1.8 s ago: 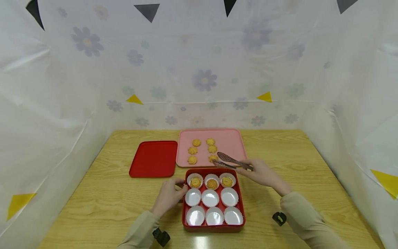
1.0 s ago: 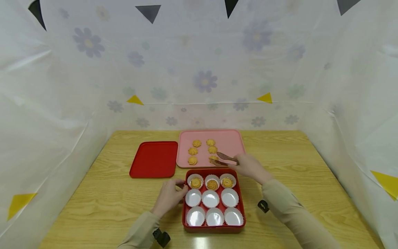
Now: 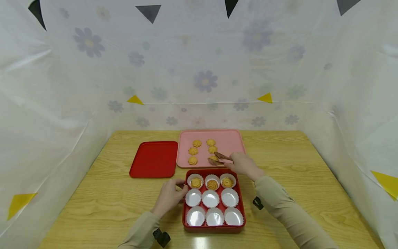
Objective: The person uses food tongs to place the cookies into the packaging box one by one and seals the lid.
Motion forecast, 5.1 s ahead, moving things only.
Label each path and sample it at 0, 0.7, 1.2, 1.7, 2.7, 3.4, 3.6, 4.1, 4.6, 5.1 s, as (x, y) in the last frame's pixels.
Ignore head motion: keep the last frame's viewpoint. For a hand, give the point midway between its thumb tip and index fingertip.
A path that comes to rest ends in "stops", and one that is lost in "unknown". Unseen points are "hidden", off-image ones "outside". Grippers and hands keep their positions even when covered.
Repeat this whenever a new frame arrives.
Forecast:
metal food tongs: (223, 160) (223, 160) (223, 158) (225, 158) (221, 167) (216, 182) (214, 185) (212, 188) (210, 190) (209, 191)
golden butter cookie: (213, 158) (213, 158) (213, 156) (213, 155) (205, 166) (198, 183) (197, 186) (196, 192) (195, 194) (194, 195)
right hand: (229, 166) (230, 167) (230, 166) (232, 167) (229, 176) (223, 185) (222, 187) (221, 193) (218, 192) (217, 194)

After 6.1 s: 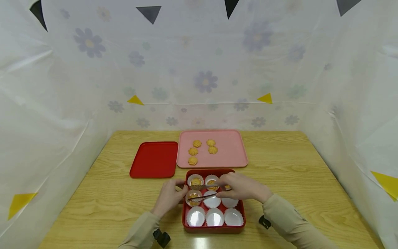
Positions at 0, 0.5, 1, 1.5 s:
metal food tongs: (208, 191) (210, 190) (215, 186) (219, 175)
right hand: (216, 194) (219, 194) (221, 189) (226, 181)

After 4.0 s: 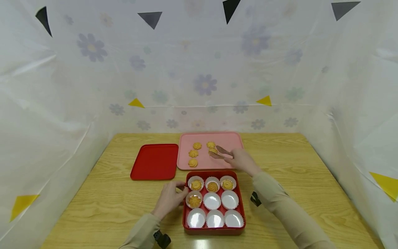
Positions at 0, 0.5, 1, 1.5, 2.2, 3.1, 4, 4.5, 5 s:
metal food tongs: (223, 154) (221, 153) (220, 152) (220, 152) (222, 152) (236, 160) (231, 185) (228, 190) (227, 192)
golden butter cookie: (213, 151) (213, 151) (213, 151) (213, 151) (213, 149) (223, 157) (214, 189) (214, 195) (213, 199)
right hand: (229, 161) (227, 158) (225, 158) (226, 158) (227, 159) (243, 168) (239, 189) (236, 193) (236, 197)

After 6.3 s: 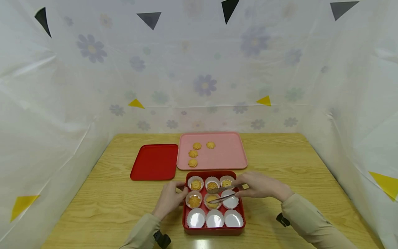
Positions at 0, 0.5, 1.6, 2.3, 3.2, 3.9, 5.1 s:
metal food tongs: (227, 192) (224, 194) (224, 193) (226, 189) (224, 193) (228, 196) (230, 179)
right hand: (235, 195) (235, 196) (236, 195) (236, 191) (236, 193) (238, 195) (237, 185)

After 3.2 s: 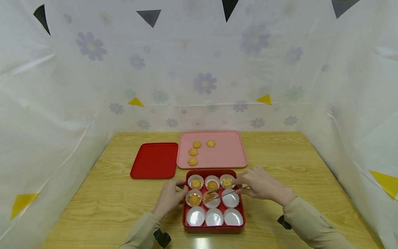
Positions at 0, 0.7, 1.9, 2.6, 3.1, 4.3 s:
metal food tongs: (225, 192) (228, 195) (230, 178) (234, 163) (231, 154) (222, 145)
right hand: (236, 192) (238, 194) (237, 184) (238, 170) (237, 162) (229, 148)

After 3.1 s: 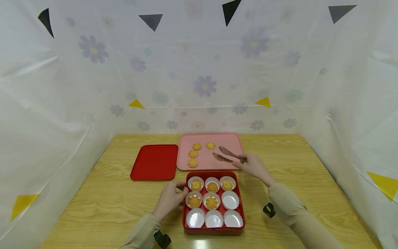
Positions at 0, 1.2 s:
metal food tongs: (231, 156) (222, 146)
right hand: (236, 163) (229, 150)

